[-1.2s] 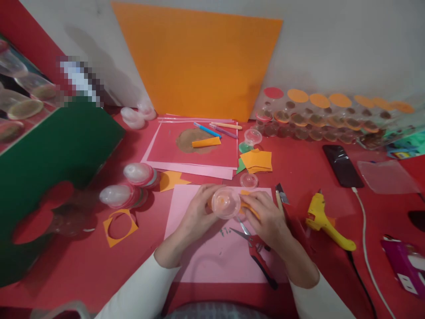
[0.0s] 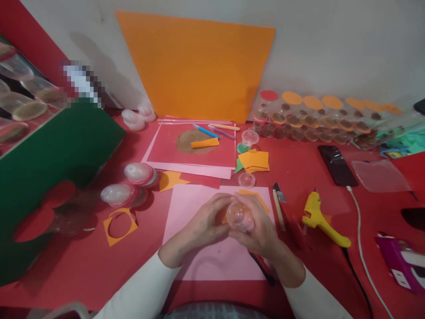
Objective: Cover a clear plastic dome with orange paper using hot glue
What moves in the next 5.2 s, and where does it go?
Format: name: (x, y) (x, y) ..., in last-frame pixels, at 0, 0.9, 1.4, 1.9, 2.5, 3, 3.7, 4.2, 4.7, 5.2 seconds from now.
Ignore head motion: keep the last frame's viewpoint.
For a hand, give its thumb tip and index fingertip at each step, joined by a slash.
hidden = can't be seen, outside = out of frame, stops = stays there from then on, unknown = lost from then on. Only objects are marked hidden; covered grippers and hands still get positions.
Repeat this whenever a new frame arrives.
clear plastic dome: (239, 216) (219, 196) stops
left hand: (234, 225)/(239, 202) (221, 200)/(223, 190) (219, 200)/(223, 192) (221, 199)/(223, 192) (222, 202)/(221, 189) (221, 200)/(223, 196) (222, 203)/(221, 194) (221, 201)/(223, 194) (223, 204)/(222, 194) (221, 201)/(223, 196)
right hand: (226, 227)/(231, 194) (233, 208)/(220, 204) (231, 208)/(218, 205) (229, 209)/(218, 207) (231, 209)/(219, 206) stops

